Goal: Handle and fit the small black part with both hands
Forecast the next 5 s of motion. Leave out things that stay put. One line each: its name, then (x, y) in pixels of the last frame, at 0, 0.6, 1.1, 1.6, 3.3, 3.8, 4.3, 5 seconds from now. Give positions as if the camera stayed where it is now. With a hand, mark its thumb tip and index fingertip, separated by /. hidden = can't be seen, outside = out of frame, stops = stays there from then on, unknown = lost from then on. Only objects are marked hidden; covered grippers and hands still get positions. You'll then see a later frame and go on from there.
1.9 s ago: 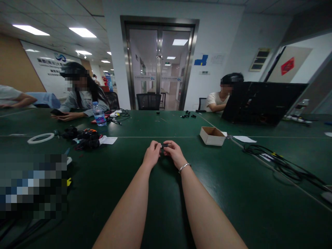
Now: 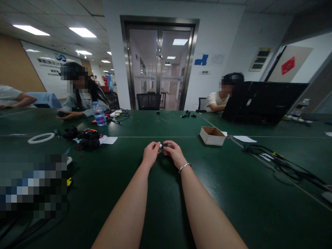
small black part with metal screw: (163, 148) (163, 147) (163, 146) (162, 148) (135, 179) (165, 150) (168, 148) (166, 145)
left hand: (160, 143)/(160, 148) (159, 142)/(159, 149) (160, 143)/(161, 145) (164, 147)/(161, 150) (130, 181)/(138, 177) (164, 148)/(165, 146) (165, 147)/(168, 144) (159, 142)/(160, 145)

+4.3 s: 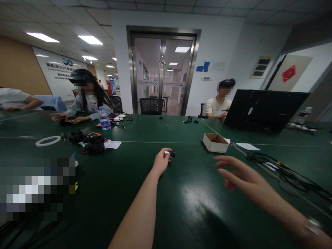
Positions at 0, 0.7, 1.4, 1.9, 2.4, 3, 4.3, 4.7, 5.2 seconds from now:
small black part with metal screw: (172, 154) (170, 152) (167, 151) stops
left hand: (169, 153)/(171, 150) (163, 148)/(164, 151) (162, 147)/(162, 147) (162, 146)/(161, 151) (163, 146)/(161, 153) (162, 145)/(161, 154) (161, 146)/(162, 154) (161, 148)/(162, 147) (161, 147)/(162, 147)

